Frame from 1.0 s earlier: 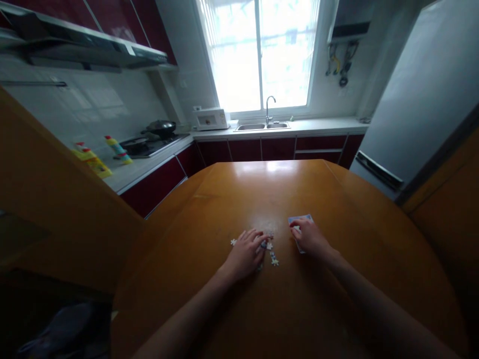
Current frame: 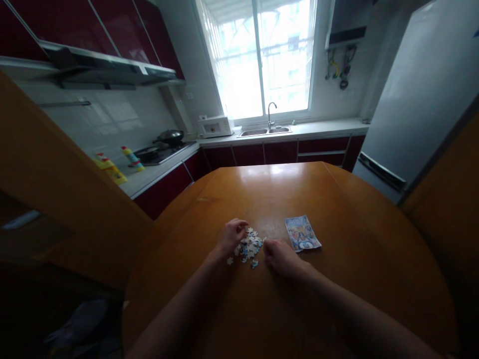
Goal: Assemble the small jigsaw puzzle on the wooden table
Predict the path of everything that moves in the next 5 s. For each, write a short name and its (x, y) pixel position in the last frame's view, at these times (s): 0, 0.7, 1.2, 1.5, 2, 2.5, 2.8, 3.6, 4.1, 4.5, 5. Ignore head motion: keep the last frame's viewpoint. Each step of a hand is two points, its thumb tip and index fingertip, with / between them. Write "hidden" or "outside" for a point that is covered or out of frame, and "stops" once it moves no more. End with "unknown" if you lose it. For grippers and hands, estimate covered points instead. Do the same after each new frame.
left hand: (245, 227)/(248, 226) (251, 234)/(252, 238) (244, 239)/(247, 236) (238, 235)/(241, 235) (236, 233)/(237, 237) (245, 236)/(248, 239) (244, 236)/(247, 239) (238, 243)/(242, 240) (242, 250)/(246, 237) (228, 235)/(233, 232) (231, 254)/(235, 239)
right hand: (271, 258)/(267, 257) (265, 240)/(260, 242) (255, 247)/(251, 246) (259, 237)/(252, 240) (259, 236)/(255, 236) (247, 239)/(245, 239) (246, 238)/(248, 237) (255, 244)/(253, 244) (251, 248)/(248, 233) (256, 239)/(252, 240) (266, 243)/(265, 237)

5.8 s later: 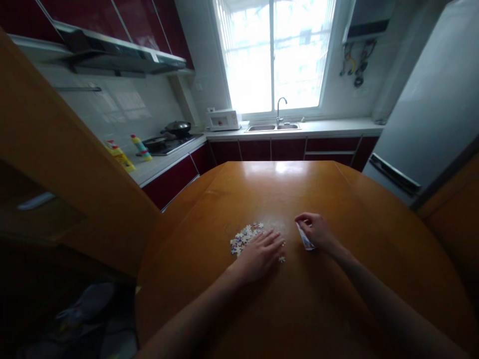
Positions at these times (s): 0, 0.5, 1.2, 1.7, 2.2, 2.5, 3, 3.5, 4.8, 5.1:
puzzle reference picture sheet: (306, 236) (310, 232) (308, 231) (315, 236) (280, 236) (255, 241) (196, 229) (194, 229) (199, 224) (194, 227)
pile of jigsaw pieces: (246, 239) (248, 234) (216, 234) (219, 240) (216, 236) (215, 245) (217, 238) stops
left hand: (278, 256)/(286, 244) (264, 249)/(270, 238) (236, 236)/(240, 225) (256, 251)/(260, 234) (239, 243)/(243, 230) (233, 235)/(236, 223) (192, 222)/(191, 216) (277, 238)/(274, 222) (202, 228)/(201, 225) (190, 238)/(190, 238)
right hand: (299, 222)/(294, 223) (311, 232)/(306, 233) (310, 240)/(310, 232) (315, 241)/(320, 230) (291, 230)/(289, 229) (266, 234)/(266, 233) (268, 238)/(266, 241) (298, 233)/(297, 220) (296, 241)/(298, 227) (294, 239)/(291, 231)

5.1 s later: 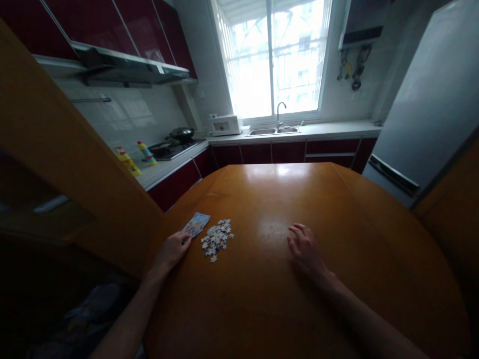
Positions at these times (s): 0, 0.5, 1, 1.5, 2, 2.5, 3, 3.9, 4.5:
puzzle reference picture sheet: (195, 226) (278, 224) (338, 217) (344, 218) stops
pile of jigsaw pieces: (217, 238) (217, 238) (217, 238) (218, 238) (222, 239) (287, 253) (280, 259) stops
left hand: (191, 238)/(191, 238) (280, 244)/(282, 248) (273, 242)/(280, 238) (215, 217)/(218, 215) (233, 230)/(233, 221) (298, 257)/(295, 238) (228, 219)/(228, 218) (268, 235)/(272, 235) (253, 234)/(254, 237)
right hand: (290, 237)/(288, 230) (287, 234)/(278, 236) (350, 219)/(345, 225) (343, 228)/(345, 224) (330, 220)/(329, 216) (304, 235)/(298, 233) (301, 238)/(295, 240) (300, 237)/(296, 238) (291, 240)/(291, 244)

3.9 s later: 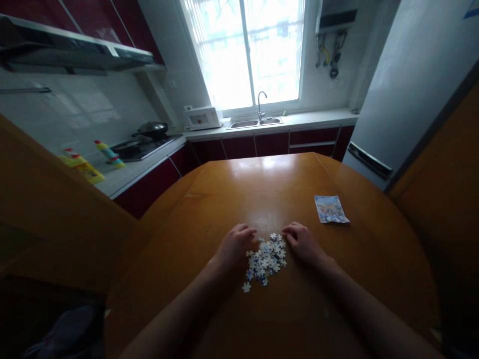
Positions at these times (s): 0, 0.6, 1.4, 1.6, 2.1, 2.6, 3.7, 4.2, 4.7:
left hand: (253, 236)/(257, 235) (237, 237)/(238, 240) (249, 244)/(251, 248) (251, 241)/(255, 239) (250, 239)/(257, 229) (259, 251)/(265, 246) (258, 247)/(261, 249) (251, 243)/(251, 244) (252, 245)/(257, 243)
right hand: (285, 234)/(282, 235) (277, 238)/(277, 242) (279, 240)/(279, 244) (282, 233)/(282, 237) (288, 237)/(287, 240) (290, 242)/(292, 249) (300, 232)/(298, 240) (279, 247)/(279, 253) (280, 252)/(280, 251)

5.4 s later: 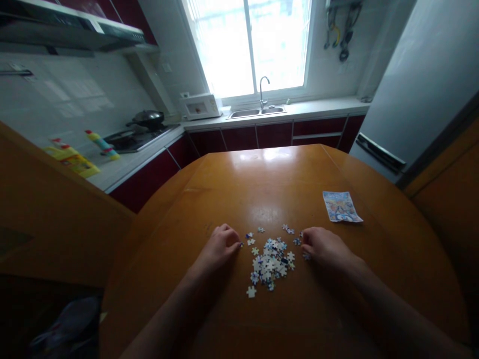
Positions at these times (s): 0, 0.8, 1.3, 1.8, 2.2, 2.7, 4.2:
left hand: (239, 242)/(239, 244) (244, 236)/(239, 242) (260, 247)/(268, 241) (261, 250)/(267, 248) (261, 247)/(268, 243) (263, 245)/(265, 246) (258, 264)/(257, 269)
right hand: (305, 248)/(306, 249) (284, 234)/(283, 241) (303, 221)/(302, 221) (279, 244)/(278, 251) (278, 242)/(280, 247) (285, 227)/(283, 231) (302, 261)/(304, 271)

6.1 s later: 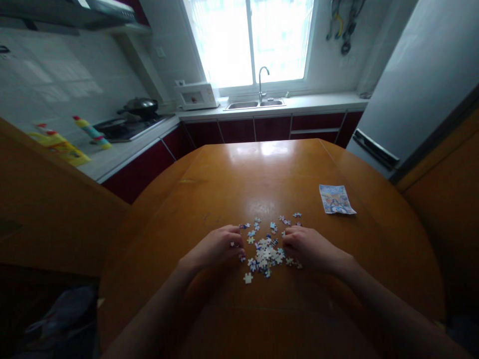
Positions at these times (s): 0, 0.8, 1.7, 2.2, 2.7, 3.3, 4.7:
left hand: (247, 251)/(243, 255) (248, 250)/(246, 251) (253, 251)/(252, 254) (232, 278)/(234, 276) (246, 276)/(247, 278) (251, 260)/(248, 256) (255, 249)/(254, 251)
right hand: (288, 248)/(290, 258) (277, 252)/(281, 259) (283, 271)/(280, 274) (285, 256)/(286, 265) (273, 269)/(267, 273) (265, 267)/(266, 272) (261, 268)/(262, 263)

